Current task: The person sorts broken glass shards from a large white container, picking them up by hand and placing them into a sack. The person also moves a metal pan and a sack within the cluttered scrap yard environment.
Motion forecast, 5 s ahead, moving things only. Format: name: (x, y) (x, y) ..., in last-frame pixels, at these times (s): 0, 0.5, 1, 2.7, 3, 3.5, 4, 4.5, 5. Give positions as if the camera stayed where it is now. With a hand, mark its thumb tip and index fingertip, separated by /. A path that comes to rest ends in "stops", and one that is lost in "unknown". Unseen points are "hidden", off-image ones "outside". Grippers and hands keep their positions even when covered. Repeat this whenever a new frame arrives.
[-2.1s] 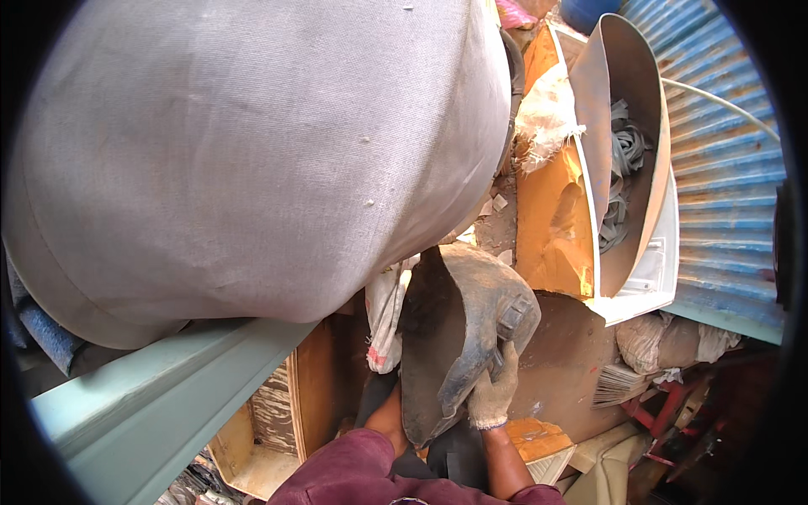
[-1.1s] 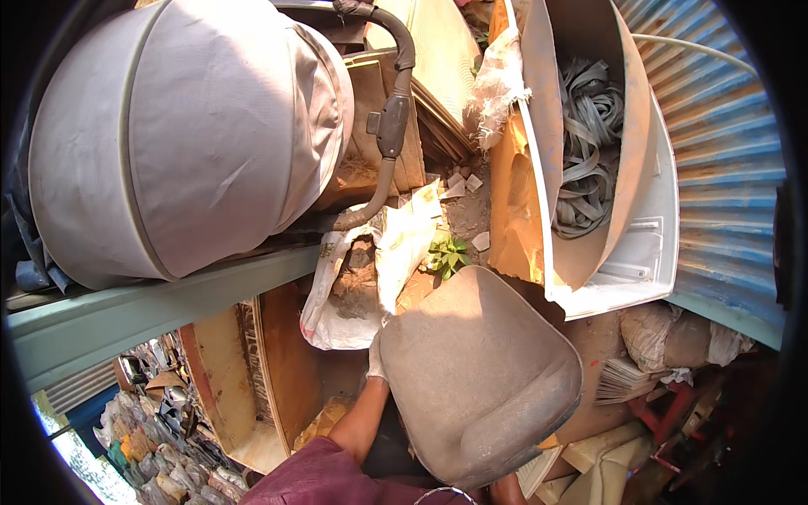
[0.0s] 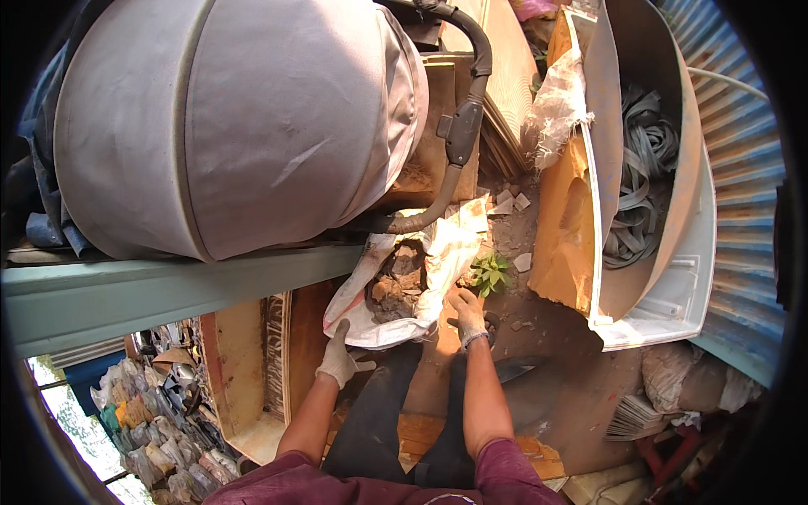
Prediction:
white woven sack of rubble: (401, 280) (417, 257) (424, 285) (416, 259) (410, 243) (444, 282) (444, 282) hidden hidden
left hand: (347, 321)/(354, 326) (355, 246)/(347, 237) (357, 321)/(339, 306) (379, 238)/(379, 231) (352, 228)/(349, 226) (462, 389)/(454, 376) (505, 502)/(518, 475) outside/(494, 491) (550, 469)/(559, 438)
right hand: (453, 295)/(458, 293) (457, 231)/(466, 224) (480, 274)/(488, 267) (457, 286)/(459, 278) (495, 450)/(491, 453) (479, 439)/(471, 432) outside/(480, 478) outside/(490, 478) outside

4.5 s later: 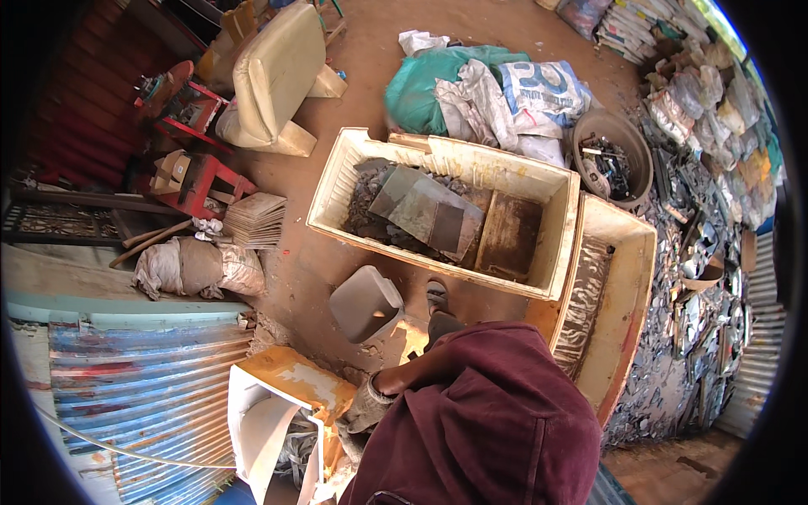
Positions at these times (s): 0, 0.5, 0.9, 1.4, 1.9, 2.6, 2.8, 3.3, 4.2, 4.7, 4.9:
white and blue printed sack: (545, 91) (545, 91) (545, 91) (545, 91) (545, 91) (543, 93) (539, 115) (536, 147) (473, 173) (454, 172) (481, 143)
left hand: (334, 420)/(355, 415) (326, 411)/(327, 420) (309, 299)/(295, 297) (405, 231)/(398, 216) (474, 167)/(475, 157) (475, 166)/(475, 157) (473, 164)/(475, 144) (484, 204)/(458, 169) (402, 237)/(407, 242) (393, 191)/(386, 194) (413, 109)/(410, 110)
right hand: (362, 424)/(360, 414) (428, 255)/(435, 246) (521, 295)/(521, 300) (519, 253)/(521, 259) (542, 150)/(544, 152) (521, 111)/(519, 115) (502, 168)/(510, 167) (496, 229)/(493, 213) (425, 224)/(453, 207) (458, 162)/(456, 152) (559, 130)/(580, 111)

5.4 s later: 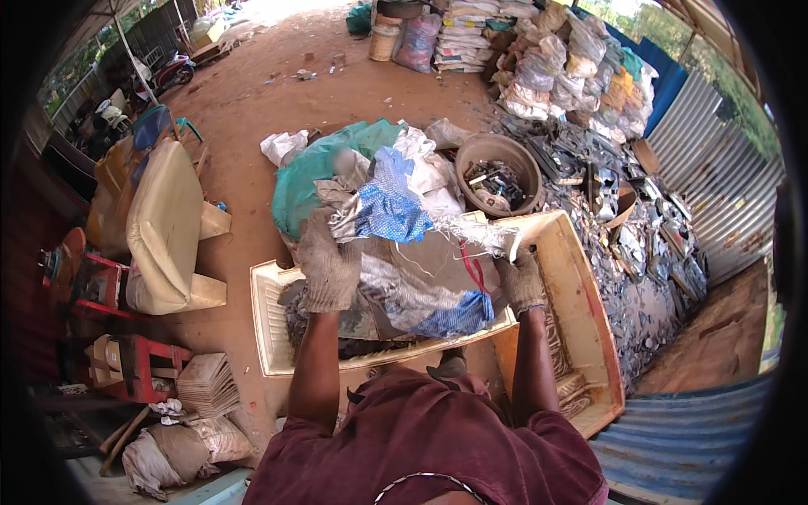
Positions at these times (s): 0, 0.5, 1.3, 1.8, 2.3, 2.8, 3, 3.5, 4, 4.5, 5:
white and blue printed sack: (410, 259) (407, 318) (406, 307) (425, 332) (416, 315) (420, 319) (398, 309) (420, 322) (445, 302) (438, 306) (399, 318)
left hand: (357, 243)/(339, 219) (332, 323)/(325, 321) (324, 317)/(321, 311) (335, 349)/(350, 344) (362, 325)/(362, 315) (335, 335)/(339, 320) (322, 302)/(318, 292) (339, 327)/(356, 324) (427, 314)/(421, 299) (399, 302)/(403, 297) (327, 344)/(327, 329)
right hand: (499, 255)/(499, 248) (468, 341)/(462, 328) (468, 328)/(468, 319) (500, 330)/(487, 322) (478, 316)/(479, 312) (508, 309)/(504, 301) (482, 325)/(484, 318) (511, 282)/(506, 280) (464, 264)/(462, 239) (511, 314)/(515, 306) (482, 313)/(475, 297)

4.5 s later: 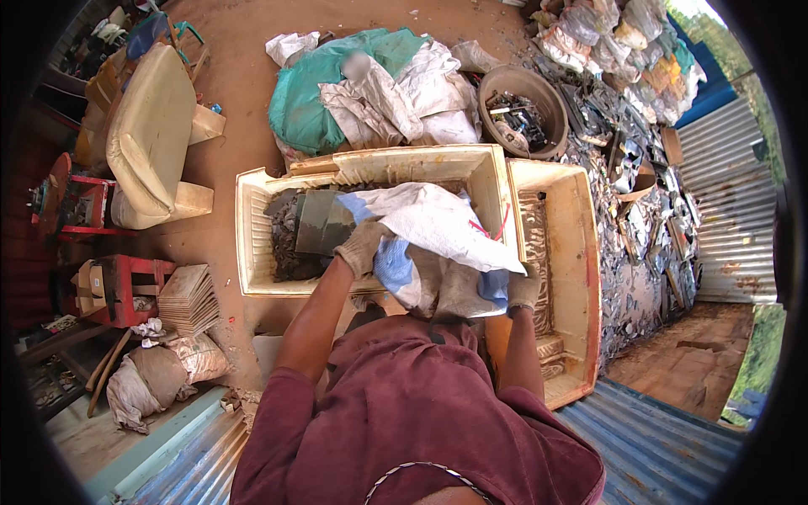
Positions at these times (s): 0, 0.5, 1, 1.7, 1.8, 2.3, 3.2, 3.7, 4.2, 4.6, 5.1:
white and blue printed sack: (439, 246) (399, 254) (414, 232) (401, 210) (399, 219) (388, 219) (374, 230) (398, 199) (409, 206) (410, 214) (398, 233)
left hand: (396, 234)/(401, 227) (309, 270)/(310, 253) (346, 256)/(354, 242) (331, 201)/(342, 196) (335, 215)/(346, 213) (301, 225)/(286, 206) (340, 234)/(338, 203) (347, 215)/(341, 211) (321, 180)/(341, 170) (309, 198)/(315, 191) (355, 214)/(350, 187)
right hand: (513, 268)/(519, 260) (485, 263)/(480, 242) (486, 203)/(477, 197) (478, 201)/(477, 192) (476, 196)/(470, 187) (472, 223)/(475, 205) (407, 239)/(409, 192) (447, 178)/(455, 167) (507, 197)/(485, 193) (504, 210)/(498, 200) (426, 249)/(439, 197)

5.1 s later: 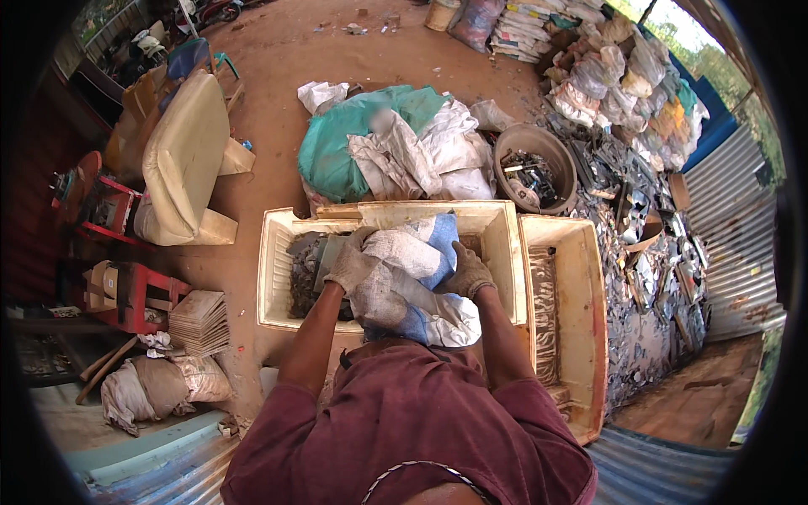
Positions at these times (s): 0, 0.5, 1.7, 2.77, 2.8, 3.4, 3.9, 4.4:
white and blue printed sack: (414, 280) (417, 266) (438, 292) (450, 277) stops
stack of dark glass sheets: (331, 259) (331, 259) (331, 259) (345, 257) (345, 259) (352, 272) (361, 278) (356, 282)
small dark brown glass pane: hidden hidden (392, 275) (392, 275) (392, 275) (409, 277) (445, 270) (439, 275)
left hand: (378, 256)/(375, 232) (359, 250)/(321, 234) (414, 313)/(387, 312) (331, 303)/(331, 312) (328, 305)/(330, 314) (323, 310)/(319, 315) (344, 306)/(322, 312) (402, 294)/(379, 293)
right hand: (440, 293)/(454, 247) (480, 258)/(481, 247) (470, 312)/(490, 289) (435, 289)/(444, 273) (424, 295)/(431, 282) (411, 297)/(421, 284) (457, 282)/(463, 278) (429, 301)/(436, 292)

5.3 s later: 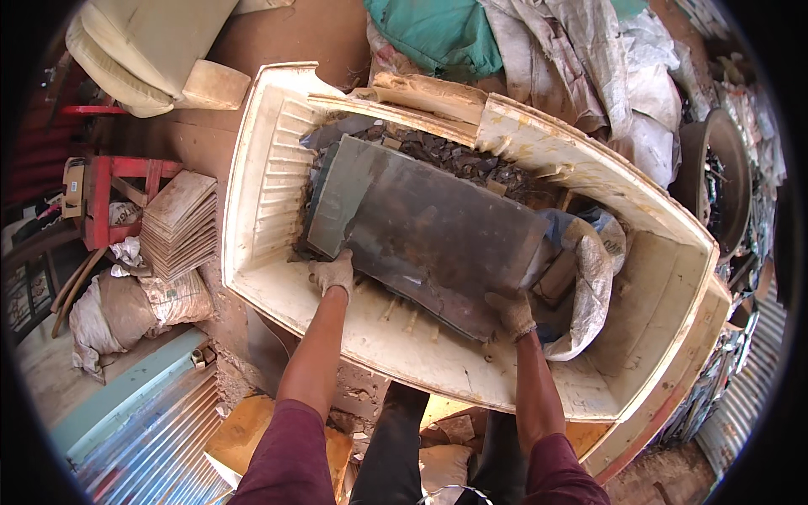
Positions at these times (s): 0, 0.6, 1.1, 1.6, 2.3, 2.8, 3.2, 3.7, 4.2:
stack of dark glass sheets: (427, 234) (465, 262) (391, 257) (432, 237) (418, 266) (443, 267) (466, 273) (469, 272) (502, 294)
left hand: (350, 251)/(315, 261) (463, 373)/(398, 279) (378, 283)/(372, 280) (442, 329)/(419, 277) (419, 258)/(411, 253) (440, 269)/(411, 255) (445, 271)/(450, 263) (452, 276)/(449, 268) (504, 288)/(495, 281)
right hand: (488, 297)/(492, 283) (449, 356)/(452, 321) (394, 285)/(395, 272) (422, 267)/(436, 249) (431, 266)/(465, 235) (454, 314)/(457, 285) (485, 323)/(483, 299) (553, 290)/(571, 285) (591, 245)/(595, 245)

